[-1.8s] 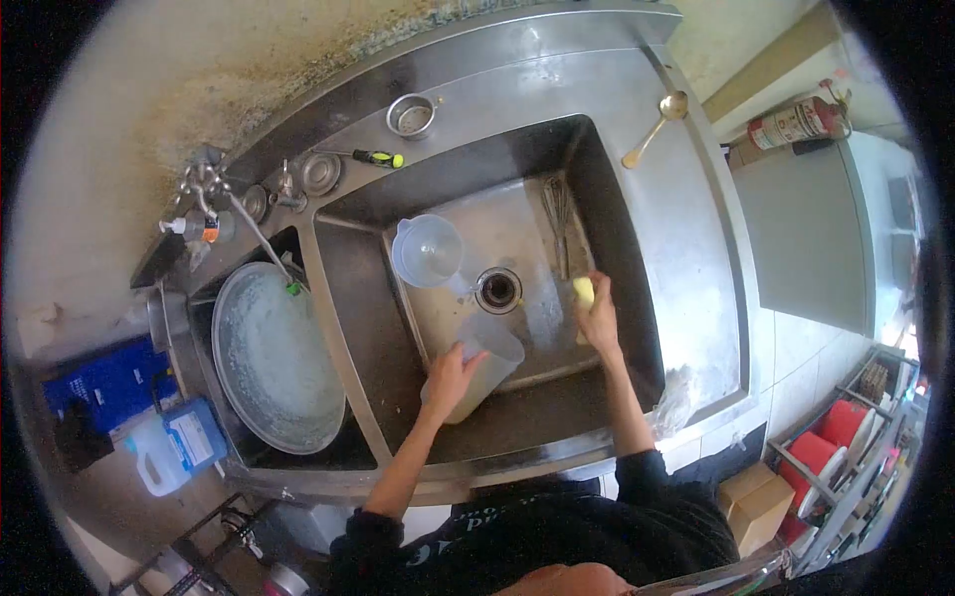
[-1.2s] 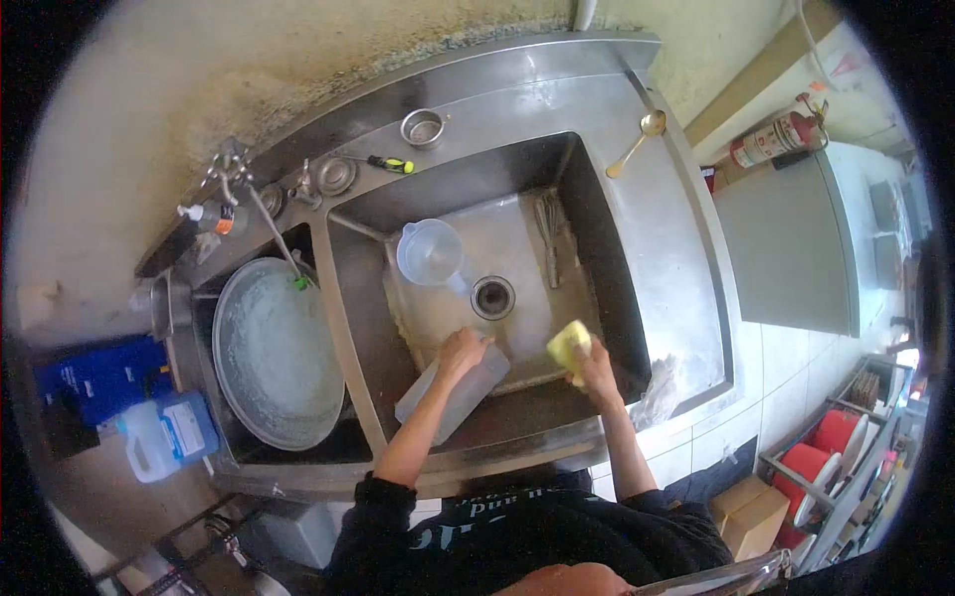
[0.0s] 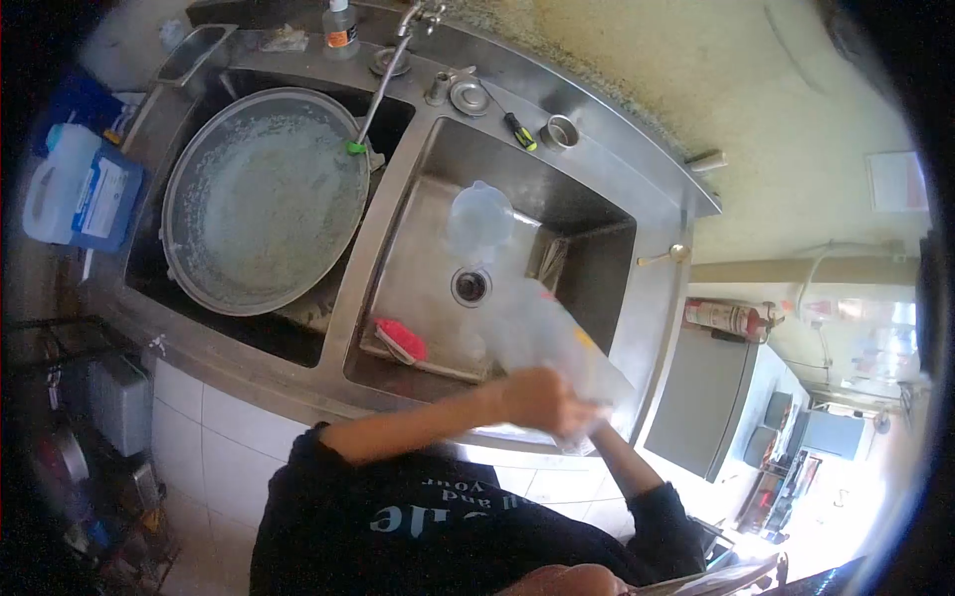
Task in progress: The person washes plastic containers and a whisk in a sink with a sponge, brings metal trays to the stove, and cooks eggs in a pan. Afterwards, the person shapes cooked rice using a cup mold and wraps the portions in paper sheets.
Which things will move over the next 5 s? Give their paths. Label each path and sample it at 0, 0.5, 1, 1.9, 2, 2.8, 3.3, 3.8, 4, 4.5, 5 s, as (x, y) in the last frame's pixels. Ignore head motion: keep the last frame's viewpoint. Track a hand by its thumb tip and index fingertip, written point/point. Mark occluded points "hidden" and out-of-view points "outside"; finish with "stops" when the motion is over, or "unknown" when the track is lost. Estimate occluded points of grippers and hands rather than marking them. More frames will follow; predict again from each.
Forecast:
tall translucent plastic pitcher: (552, 355) (556, 349) (566, 347) (561, 376) (559, 364) (604, 403) (534, 303) (498, 339) (459, 282) (434, 258) (428, 266)
yellow sponge: (539, 344) (582, 356) (533, 299) (501, 320) (544, 355) (585, 326) (611, 306) (538, 256) (460, 339) (518, 274) (178, 54)
left hand: (581, 432)/(609, 410) (560, 367)/(567, 339) (574, 443)/(587, 418) (558, 456)/(562, 436) (565, 440)/(555, 422) (615, 494)/(628, 471) (513, 249)/(504, 252) (415, 267)/(438, 281) (369, 264)/(389, 266) (416, 290)/(405, 292) (429, 313)/(420, 303)
right hand: (525, 404)/(528, 369) (578, 367)/(571, 350) (574, 316)/(549, 295) (567, 349)/(556, 334) (589, 359)/(575, 345) (535, 415)/(532, 402) (642, 352)/(652, 310) (571, 300)/(554, 284) (513, 351)/(490, 337) (518, 291)/(517, 271) (150, 45)/(167, 25)

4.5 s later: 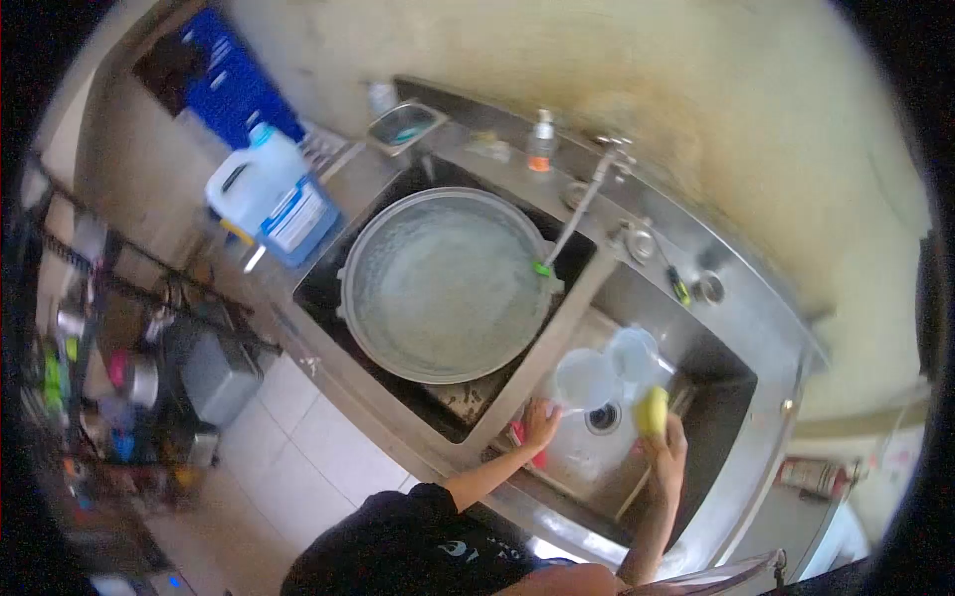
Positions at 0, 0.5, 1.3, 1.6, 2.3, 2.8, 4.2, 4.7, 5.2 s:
tall translucent plastic pitcher: (583, 383) (574, 390) (557, 401) (550, 400) (563, 397) (557, 378) (589, 386) (588, 415) (592, 419)
wide translucent plastic pitcher: (634, 359) (634, 359) (634, 359) (634, 359) (634, 359) (634, 359) (686, 417) (685, 433) (722, 435)
yellow sponge: (651, 413) (394, 123) (403, 126) stops
left hand: (561, 406)/(550, 405) (562, 428)/(555, 417) (576, 395)/(558, 398) (575, 388)/(560, 389) (578, 362)/(579, 374) (574, 394)/(565, 395) (585, 396)/(571, 367) (580, 398)/(583, 399) (555, 400)/(555, 408)
right hand: (653, 427)/(655, 411) (382, 109)/(396, 96) (620, 343)/(618, 349) (615, 358)/(603, 369) (610, 359)/(608, 360) (613, 359)/(604, 371) (687, 444)/(695, 456) (666, 457)/(682, 462) (729, 461)/(737, 473)

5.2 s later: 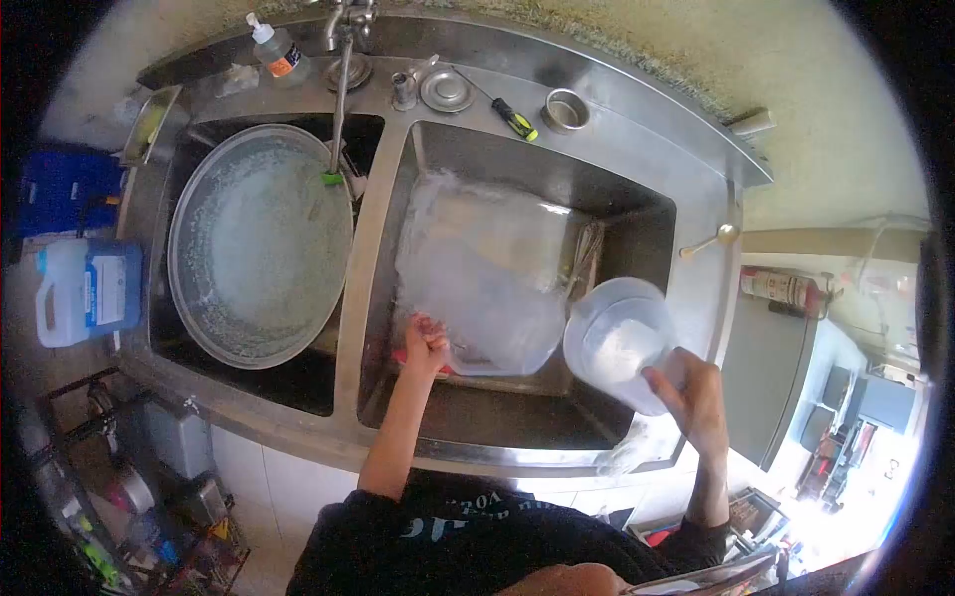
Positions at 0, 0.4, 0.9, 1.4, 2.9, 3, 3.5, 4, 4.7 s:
tall translucent plastic pitcher: (480, 310) (471, 329) (485, 298) (498, 314) (736, 324) stops
wide translucent plastic pitcher: (624, 343) (594, 365) (600, 372) (693, 421) (620, 427) (595, 427) (548, 418) (551, 429) (549, 337)
metal whisk: (583, 256) (583, 256) (583, 256) (583, 256) (568, 294) (560, 295) (460, 347) (458, 321) (453, 338)
left hand: (419, 314)/(421, 324) (470, 363)/(450, 353) (470, 295)/(468, 290) (432, 318)/(444, 320) (564, 301)/(568, 308) (550, 304)/(560, 311) (465, 352)/(472, 338) (486, 328)/(491, 320) (494, 359)/(486, 345)
right hand: (647, 374)/(668, 380) (585, 397)/(621, 385) (626, 410)/(639, 410) (724, 459)/(707, 473) (622, 454)/(637, 459) (582, 445)/(607, 451) (548, 418)/(577, 424) (555, 458)/(587, 458) (585, 381)/(572, 374)

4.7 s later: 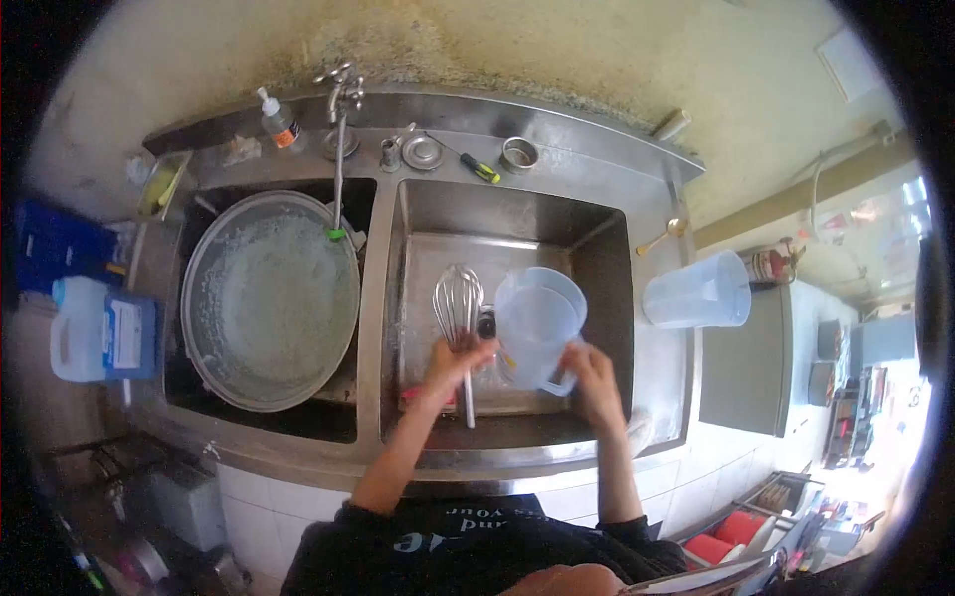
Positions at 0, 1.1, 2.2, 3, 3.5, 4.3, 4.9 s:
wide translucent plastic pitcher: (537, 328) (523, 384) (709, 465) hidden hidden hidden hidden
metal whisk: (461, 331) (473, 314) (719, 475) outside hidden hidden hidden
left hand: (496, 348)/(488, 342) (466, 314)/(474, 317) (673, 478)/(684, 457) (335, 522)/(312, 505) unknown
right hand: (574, 349)/(563, 351) (544, 311)/(527, 312) (745, 482)/(741, 458) (319, 501)/(323, 466) unknown

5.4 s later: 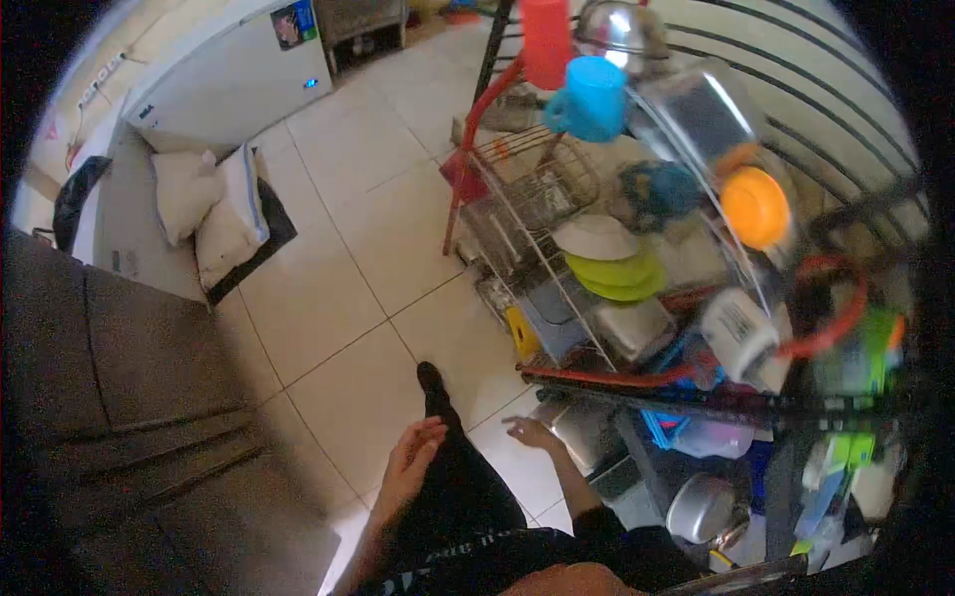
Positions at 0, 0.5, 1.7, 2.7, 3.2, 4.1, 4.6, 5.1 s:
blue tray with wire mesh basket: (555, 317) (555, 317) (570, 318) (515, 350) (426, 341) (399, 316) hidden hidden
stainless steel tray: (507, 238) (507, 238) (507, 238) (507, 238) (507, 238) (458, 310) (457, 347) (452, 353)
left hand: (436, 442)/(439, 419) (408, 412)/(405, 404) (475, 358)/(477, 352) (475, 322)/(480, 332) (369, 334)/(387, 340) (393, 327)/(406, 334) (402, 331)/(414, 336) (399, 339)/(412, 347)
right hand: (507, 436)/(502, 420) (556, 345)/(569, 341) (592, 332)/(598, 331) (535, 387)/(542, 378) (526, 274)/(524, 274) (481, 329)/(489, 323) (541, 351)/(542, 349) (586, 319)/(576, 319)

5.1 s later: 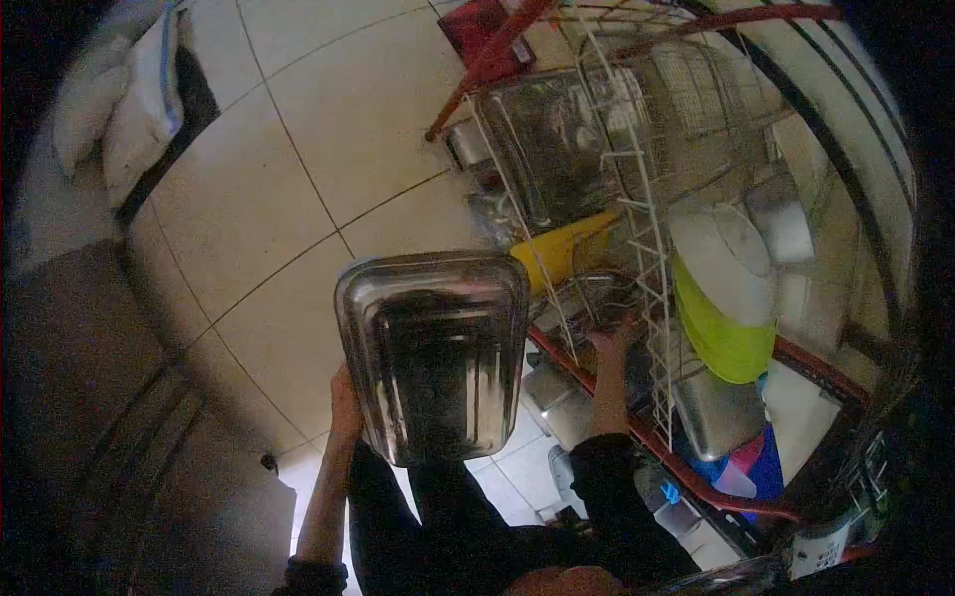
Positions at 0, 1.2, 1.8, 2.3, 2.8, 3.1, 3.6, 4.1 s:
stainless steel tray: (434, 355) outside outside outside outside outside outside outside
wire mesh basket: (594, 308) outside outside outside outside outside outside outside
left hand: (347, 363)/(370, 357) outside outside outside outside outside outside unknown
right hand: (627, 305)/(613, 298) outside outside outside outside outside outside outside

